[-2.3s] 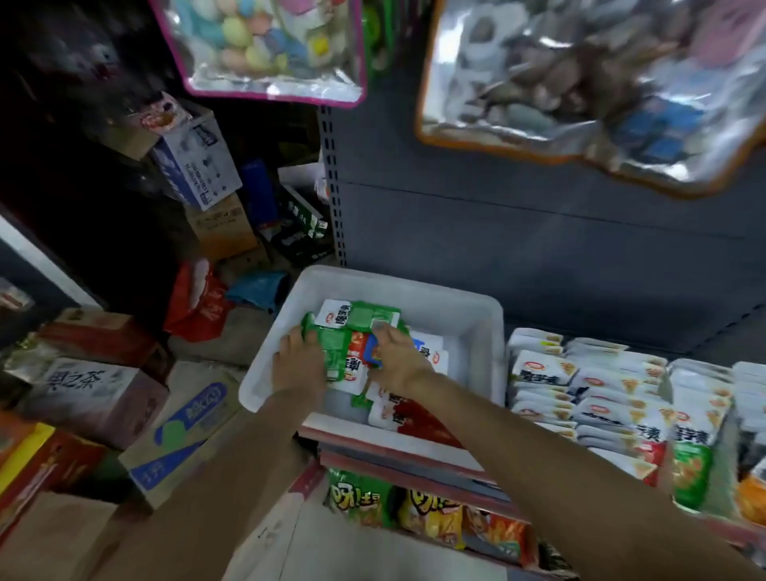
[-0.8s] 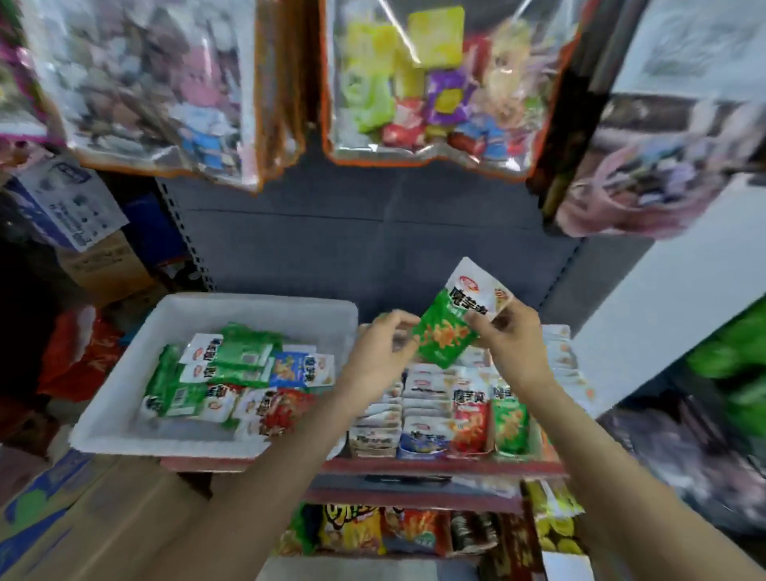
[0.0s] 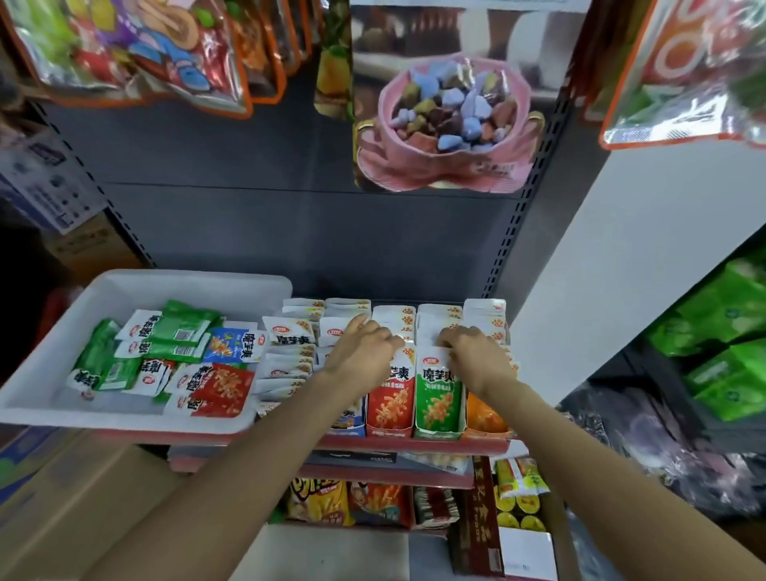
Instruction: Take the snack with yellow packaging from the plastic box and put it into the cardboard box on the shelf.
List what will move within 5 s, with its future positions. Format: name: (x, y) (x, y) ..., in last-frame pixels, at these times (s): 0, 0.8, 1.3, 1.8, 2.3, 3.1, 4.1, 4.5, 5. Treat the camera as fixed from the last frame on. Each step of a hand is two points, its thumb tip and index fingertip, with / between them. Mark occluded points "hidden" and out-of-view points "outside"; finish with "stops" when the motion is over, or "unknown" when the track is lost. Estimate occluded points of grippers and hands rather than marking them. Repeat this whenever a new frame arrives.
green and white snack packet: (168, 327) (168, 327) (167, 329) (160, 335) (235, 312) (449, 334) (436, 386) stops
green and white snack packet: (162, 349) (162, 349) (162, 349) (162, 349) (162, 349) (162, 349) (162, 349) (162, 349) (133, 360)
left hand: (386, 350)/(406, 329) (156, 344)/(156, 336) (139, 360)/(132, 323) (129, 336)/(94, 307) (200, 304)/(190, 305) (390, 367)/(396, 326) (225, 343)/(229, 331) (124, 369)/(120, 353) (114, 369)/(115, 328)
right hand: (457, 354)/(439, 339) (192, 331)/(189, 314) (182, 353)/(168, 312) (170, 336)/(169, 334) (231, 306)/(227, 277) (463, 316)/(463, 302) (272, 324)/(260, 309) (158, 372)/(159, 341) (170, 356)/(167, 348)

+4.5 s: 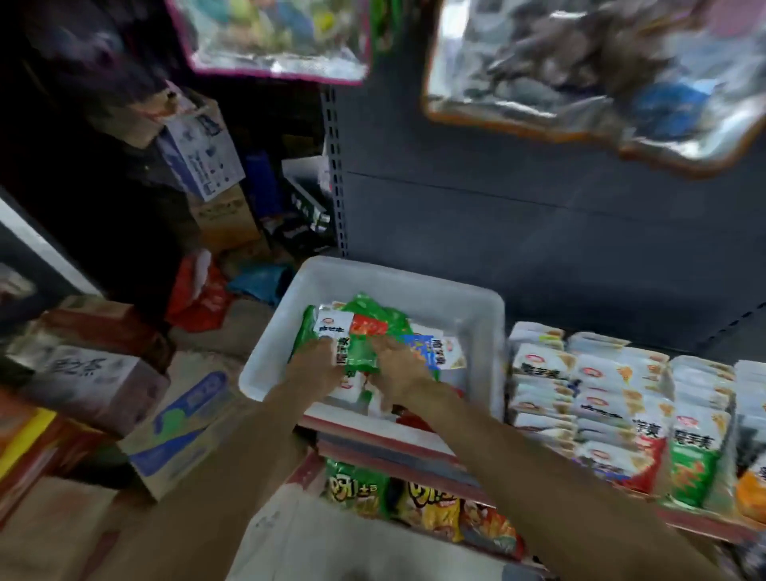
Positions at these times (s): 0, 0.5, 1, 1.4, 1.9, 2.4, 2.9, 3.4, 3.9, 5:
green and white snack packet: (357, 352) (337, 352) (448, 315) (719, 356) (711, 426) (694, 451) stops
green and white snack packet: hidden hidden (320, 348) (320, 348) (320, 348) (320, 348) (320, 348) (320, 358) (328, 358) (558, 334)
left hand: (342, 363)/(332, 344) (330, 360)/(328, 318) (432, 312)/(428, 313) (649, 353)/(637, 319) (647, 400)/(660, 368) (652, 398)/(668, 367) (385, 358)/(389, 344) (279, 357)/(286, 351) (288, 342)/(288, 349) (548, 330)/(549, 298)
right hand: (375, 373)/(369, 339) (382, 357)/(373, 347) (451, 318)/(448, 302) (730, 341)/outside (729, 412)/(722, 376) (687, 385)/(675, 356) (435, 360)/(421, 344) (330, 380)/(327, 343) (361, 386)/(345, 345) (569, 348)/(592, 300)

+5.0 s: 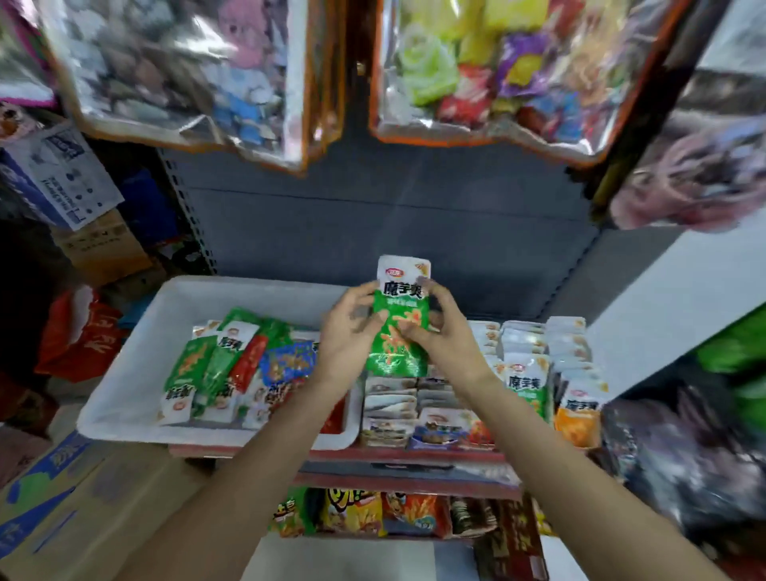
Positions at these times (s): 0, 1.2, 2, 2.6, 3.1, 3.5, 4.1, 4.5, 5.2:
green and white snack packet: (400, 317) (532, 404) (528, 403) (528, 403) (528, 403) hidden hidden hidden hidden
green and white snack packet: (187, 377) (187, 377) (187, 377) (189, 356) (233, 334) (405, 325) (558, 370) (535, 405) (534, 399)
green and white snack packet: (227, 356) (227, 356) (227, 356) (244, 354) (255, 381) stops
left hand: (383, 315)/(381, 286) (520, 333)/(519, 323) (202, 380)/(191, 367) (183, 384)/(188, 379) (212, 311)/(236, 333) (388, 325)/(385, 311) (525, 381)/(522, 334) (518, 366)/(528, 341) (398, 338)/(399, 327)
right hand: (398, 327)/(413, 282) (544, 356)/(538, 343) (237, 387)/(230, 350) (251, 389)/(238, 361) (260, 341)/(254, 328) (418, 323)/(430, 275) (571, 363)/(574, 327) (544, 383)/(541, 348) (441, 342)/(427, 324)

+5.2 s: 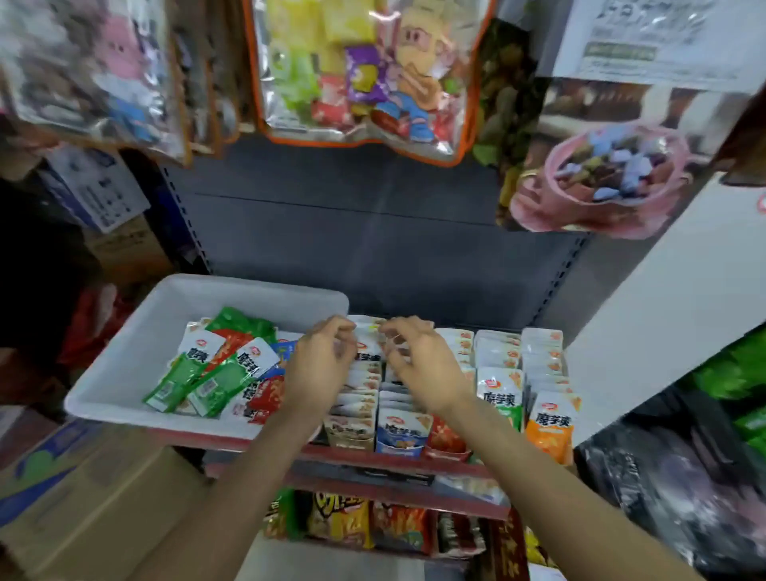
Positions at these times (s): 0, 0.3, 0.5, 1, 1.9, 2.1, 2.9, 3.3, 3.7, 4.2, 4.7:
green and white snack packet: (233, 376) (233, 376) (233, 373) (226, 359) (453, 342) (501, 361) (496, 415) (495, 422) stops
green and white snack packet: (184, 370) (184, 370) (184, 370) (184, 370) (184, 370) (184, 370) (184, 370) (184, 370) (184, 370) (187, 357) (182, 341)
left hand: (350, 338)/(354, 328) (216, 370)/(215, 365) (204, 391)/(210, 378) (211, 379)/(217, 354) (425, 350)/(422, 322) (482, 371)/(479, 331) (471, 376)/(494, 352) (418, 339)/(423, 320) (220, 361)/(217, 351) (191, 388)/(178, 373) (161, 356)/(172, 346)
right hand: (389, 343)/(379, 325) (248, 376)/(249, 348) (235, 394)/(247, 357) (239, 353)/(229, 351) (461, 329)/(472, 320) (511, 353)/(515, 337) (518, 382)/(508, 359) (447, 350)/(438, 335) (258, 353)/(252, 339) (220, 389)/(213, 349) (202, 358)/(211, 325)

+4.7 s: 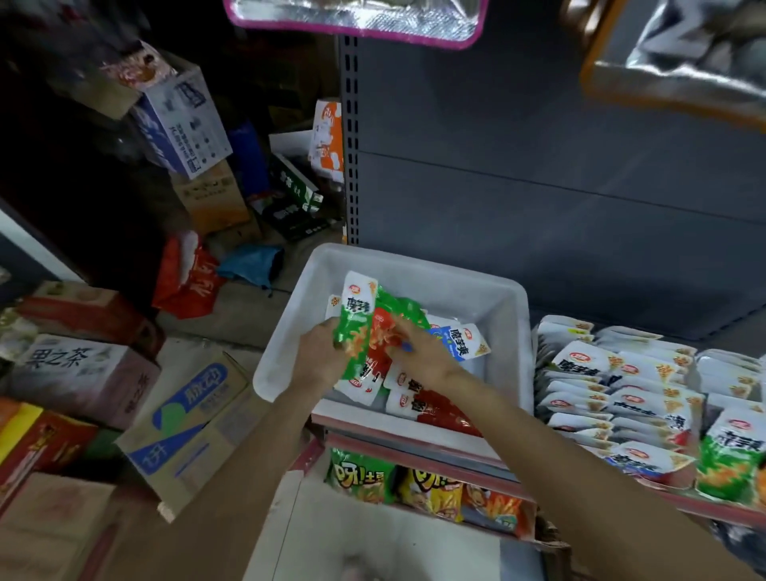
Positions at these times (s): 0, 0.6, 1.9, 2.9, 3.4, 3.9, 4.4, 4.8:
green and white snack packet: (354, 323) (649, 336) (763, 372) hidden hidden hidden hidden hidden
red and white snack packet: (373, 353) (373, 353) (373, 353) (373, 353) (373, 353) (377, 348) (461, 332) (705, 329)
left hand: (342, 341)/(349, 330) (623, 355)/(618, 344) (746, 422)/(748, 409) (628, 358)/(631, 344) unknown
right hand: (387, 348)/(388, 310) (661, 345)/(719, 281) outside (695, 349)/(661, 335) (433, 358)/(421, 338) (431, 383)/(421, 352) (467, 322)/(462, 305) (713, 328)/(729, 314)

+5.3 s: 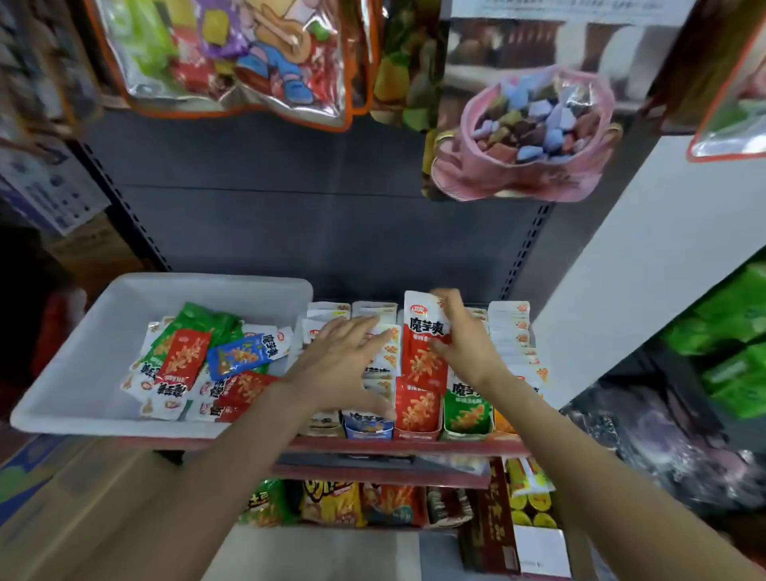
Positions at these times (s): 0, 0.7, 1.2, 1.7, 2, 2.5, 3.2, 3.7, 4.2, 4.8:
red and white snack packet: (425, 341) (416, 384) (416, 384) (416, 384) (416, 384) (416, 384) hidden hidden hidden hidden
red and white snack packet: (176, 371) (176, 371) (176, 371) (179, 371) (173, 352) (215, 311) (426, 342) (417, 387) (416, 373) (416, 373)
left hand: (399, 409)/(395, 317) (370, 395)/(370, 325) (184, 383)/(174, 373) (179, 403)/(160, 386) (144, 358)/(145, 355) (195, 294)/(187, 290) (372, 402)/(374, 321) (370, 393)/(373, 321) (245, 364)/(253, 342) (192, 388)/(183, 396)
right hand: (434, 337)/(430, 295) (388, 325)/(377, 308) (220, 373)/(221, 350) (222, 397)/(219, 362) (215, 385)/(215, 366) (239, 309)/(246, 309) (434, 320)/(438, 300) (421, 361)/(413, 331) (288, 330)/(270, 307) (218, 400)/(231, 398)

